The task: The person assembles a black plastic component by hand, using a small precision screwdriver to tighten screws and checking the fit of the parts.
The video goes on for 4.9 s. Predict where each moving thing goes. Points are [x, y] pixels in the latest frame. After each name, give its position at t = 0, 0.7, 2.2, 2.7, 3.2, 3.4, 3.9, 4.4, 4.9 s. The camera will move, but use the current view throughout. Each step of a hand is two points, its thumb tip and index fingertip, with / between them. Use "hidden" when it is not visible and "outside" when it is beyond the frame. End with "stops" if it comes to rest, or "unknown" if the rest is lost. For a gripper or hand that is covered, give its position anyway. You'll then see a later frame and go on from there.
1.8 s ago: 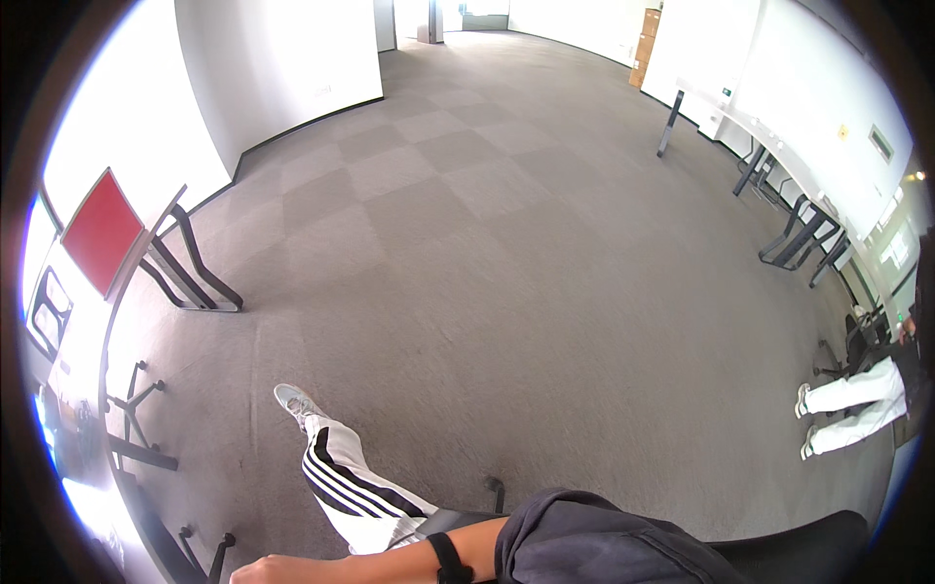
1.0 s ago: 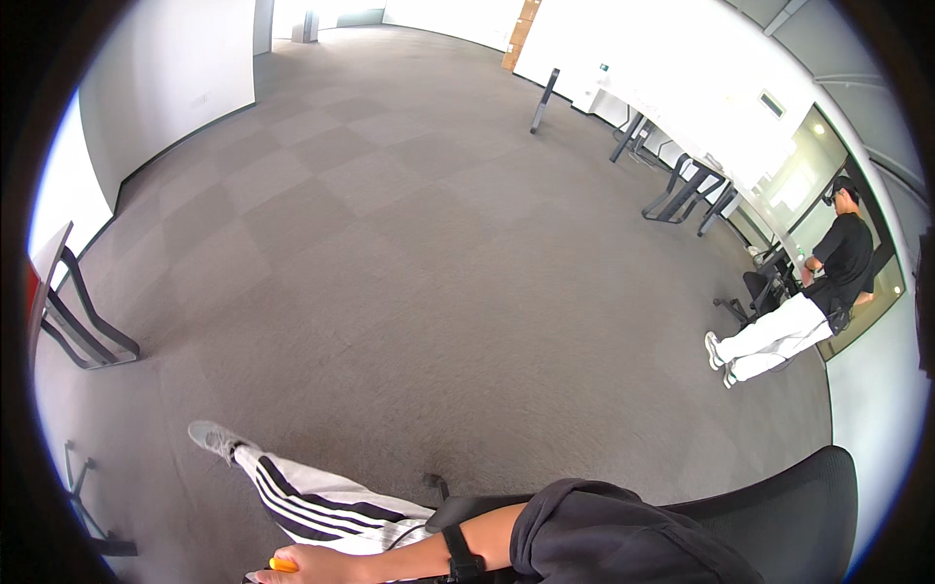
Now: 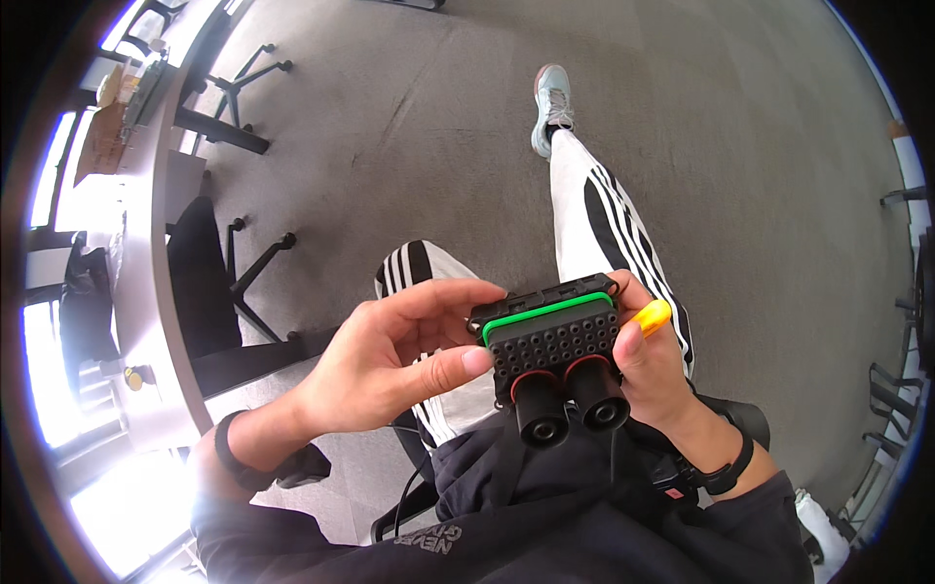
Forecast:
black plastic connector with green seal: [552, 350] [570, 363] [550, 374] [552, 369] [553, 379] [553, 371] [541, 366] [511, 378] [513, 377]
small yellow-handled screwdriver: [647, 320] [654, 324] [633, 342] [634, 345] [645, 367] [645, 359] [618, 352] [587, 368] [589, 366]
left hand: [483, 357]/[493, 293] [510, 381]/[509, 303] [486, 421]/[487, 312] [486, 415]/[492, 305] [481, 403]/[502, 314] [480, 389]/[501, 310] [464, 382]/[503, 315] [452, 380]/[482, 332] [448, 374]/[477, 333]
right hand: [619, 316]/[582, 293] [661, 346]/[588, 314] [630, 383]/[574, 314] [620, 419]/[571, 311] [556, 455]/[544, 339] [553, 441]/[545, 335] [552, 397]/[540, 346] [533, 402]/[514, 372] [537, 399]/[520, 372]

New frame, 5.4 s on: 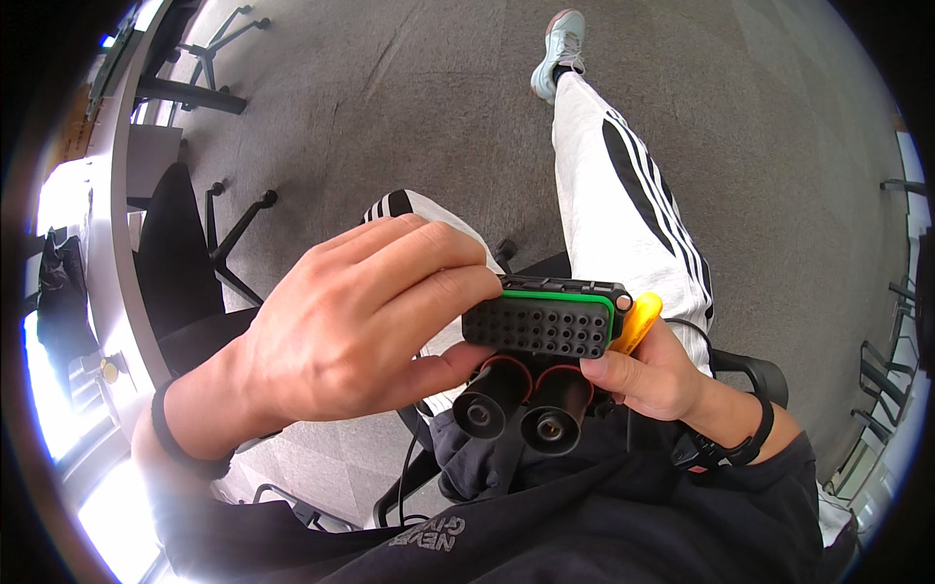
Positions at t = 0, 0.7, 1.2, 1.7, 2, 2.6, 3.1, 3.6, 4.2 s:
black plastic connector with green seal: [541, 343] [535, 345] [540, 371] [550, 398] [556, 405] [550, 407] [557, 415] [556, 416] [544, 370]
small yellow-handled screwdriver: [634, 326] [643, 323] [646, 349] [677, 388] [684, 389] [679, 399] [689, 385] [685, 388] [667, 365]
left hand: [450, 340]/[486, 283] [436, 339]/[483, 286] [461, 361]/[490, 323] [479, 397]/[507, 300] [462, 402]/[507, 310] [444, 385]/[517, 319] [447, 413]/[504, 332] [455, 414]/[506, 341] [457, 420]/[455, 470]
right hand: [577, 363]/[543, 334] [569, 403]/[537, 306] [572, 458]/[529, 333] [612, 478]/[548, 363] [624, 482]/[549, 363] [605, 484]/[543, 357] [648, 470]/[559, 380] [645, 478]/[550, 380] [622, 444]/[600, 254]

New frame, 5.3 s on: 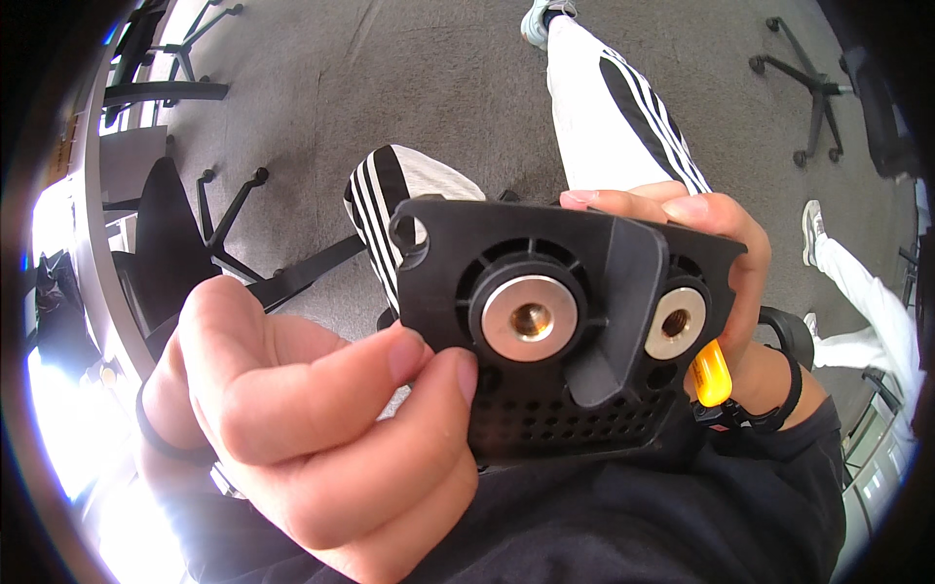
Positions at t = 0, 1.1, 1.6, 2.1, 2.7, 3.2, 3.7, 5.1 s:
black plastic connector with green seal: [562, 333] [743, 389] [685, 418] [698, 432] [697, 422] [690, 425] [678, 404] [693, 438]
small yellow-handled screwdriver: [709, 372] hidden hidden hidden [671, 311] hidden hidden hidden
left hand: [436, 385]/[410, 452] [627, 530]/[673, 221] [604, 528]/[655, 272] [616, 537]/[654, 295] [621, 532]/[642, 284] [615, 541]/[648, 308] [578, 557]/[646, 285] [620, 538]/[690, 304]
right hand: [607, 335]/[670, 197] [739, 261]/[629, 329] [635, 256]/[586, 343] [655, 267]/[586, 379] [674, 228]/[578, 348] [673, 205]/[565, 321] [673, 213]/[552, 327] [672, 214]/[527, 290]

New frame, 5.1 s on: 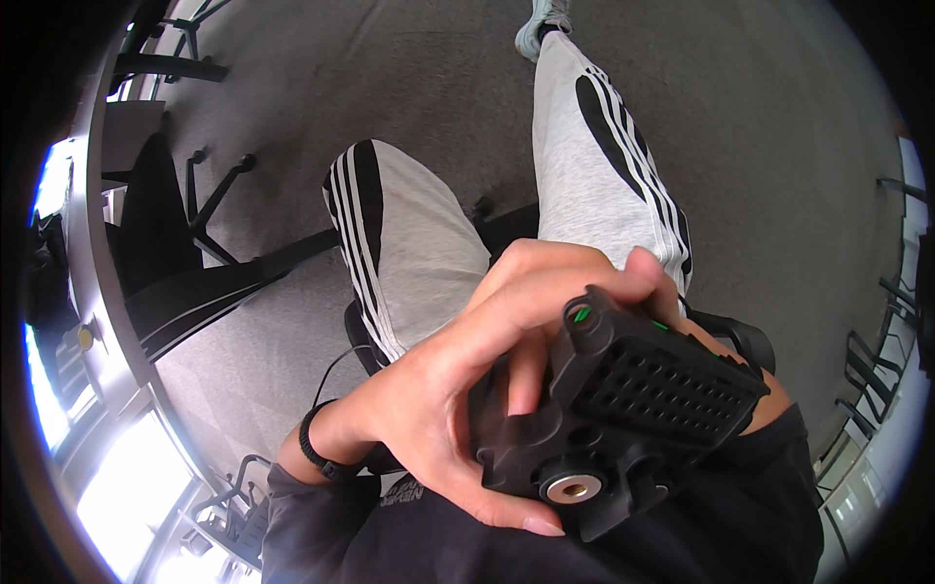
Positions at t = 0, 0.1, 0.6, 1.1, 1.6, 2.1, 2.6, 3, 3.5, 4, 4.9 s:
black plastic connector with green seal: [621, 413] [637, 392] [484, 459] [206, 413] [104, 403] [102, 374] [97, 372] [100, 365] [96, 362] [92, 364] [77, 353]
small yellow-handled screwdriver: hidden hidden hidden [287, 371] hidden hidden [60, 401] [68, 377] hidden hidden hidden
left hand: [552, 521]/[615, 277] [556, 535]/[608, 256] outside/[285, 532] [312, 556]/[144, 384] [129, 436]/[99, 399] [123, 397]/[96, 381] [119, 373]/[67, 349] [122, 367]/[71, 345] [116, 365]/[69, 345] [115, 368]/[67, 339] [85, 366]/[70, 344]
right hand: [608, 199]/[459, 259] [659, 189]/[497, 240] [538, 312]/[389, 359] [206, 365]/[231, 303] unknown

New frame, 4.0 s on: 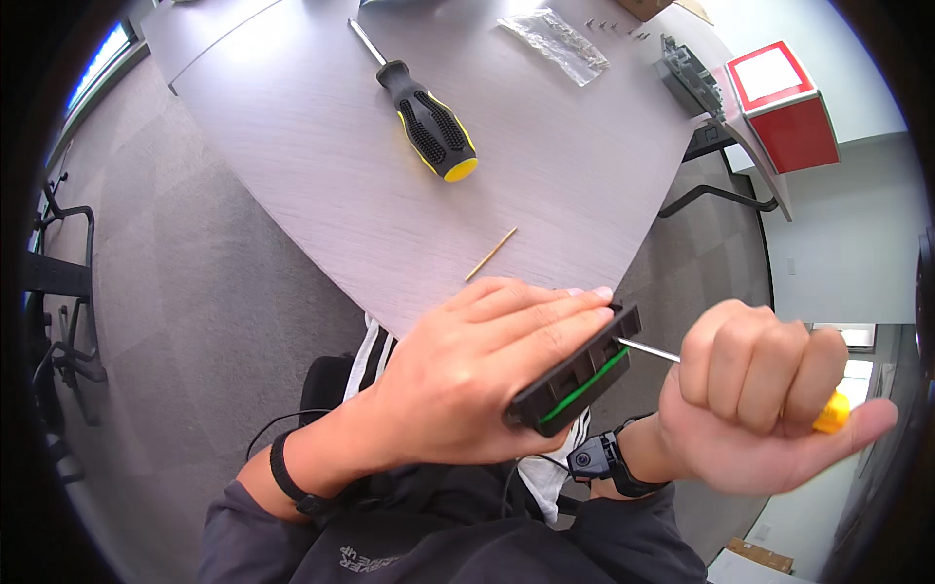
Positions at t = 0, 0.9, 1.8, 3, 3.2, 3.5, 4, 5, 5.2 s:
black plastic connector with green seal: [577, 372] [604, 359] [580, 370] [581, 365] [581, 363] [580, 368] [564, 377] [596, 339] [589, 347]
small yellow-handled screwdriver: [723, 377] [710, 424] [666, 420] [675, 403] [682, 400] [696, 380] [674, 403] [665, 434] [662, 421]
left hand: [551, 392]/[605, 310] [590, 376]/[613, 346] [569, 389]/[593, 318] [574, 387]/[611, 300] [577, 384]/[610, 298] [576, 383]/[609, 305] [555, 396]/[594, 313] [596, 360]/[607, 337] [599, 379]/[591, 332]
right hand: [895, 386]/[791, 419] [884, 423]/[781, 473] [789, 459]/[706, 486] [783, 429]/[729, 455] [779, 426]/[732, 449] [777, 390]/[775, 424] [802, 435]/[727, 462] [745, 493]/[709, 478] [753, 452]/[719, 460]

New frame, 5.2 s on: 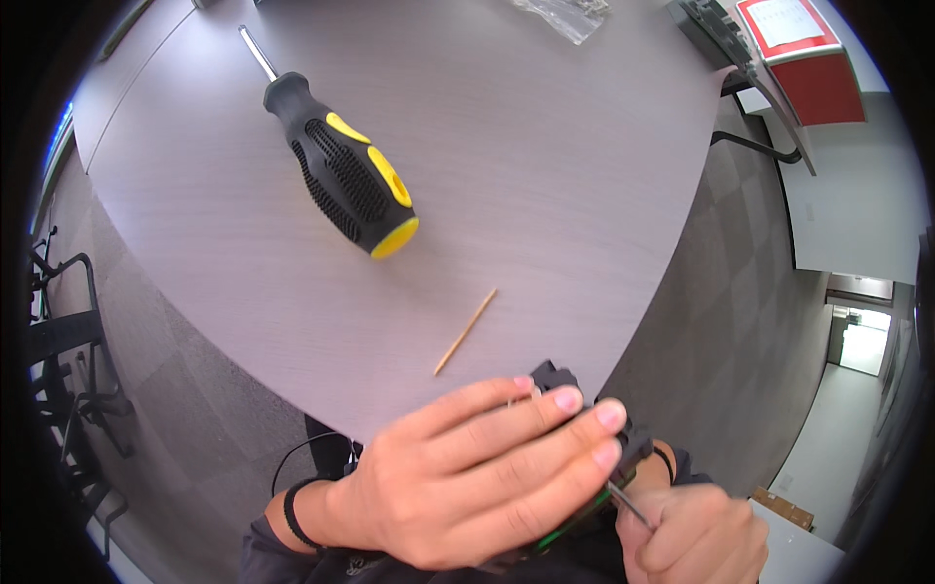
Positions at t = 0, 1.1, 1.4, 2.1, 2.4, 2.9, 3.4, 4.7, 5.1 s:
black plastic connector with green seal: [577, 460] [539, 486] [537, 488] [553, 499] [552, 500] [557, 455] [556, 481] [565, 503] [570, 489]
small yellow-handled screwdriver: [657, 534] [665, 526] [662, 527] [658, 558] [644, 566] [613, 557] [657, 530] [683, 578] [627, 581]
left hand: [584, 500]/[581, 441] [539, 496]/[579, 421] [540, 495]/[575, 436] [549, 505]/[596, 448] [562, 519]/[586, 456] [563, 492]/[586, 468] [572, 504]/[585, 438] [573, 496]/[613, 452] [585, 498]/[622, 430]
right hand: outside/[710, 577] outside/[722, 562] [798, 574]/[732, 559] unknown

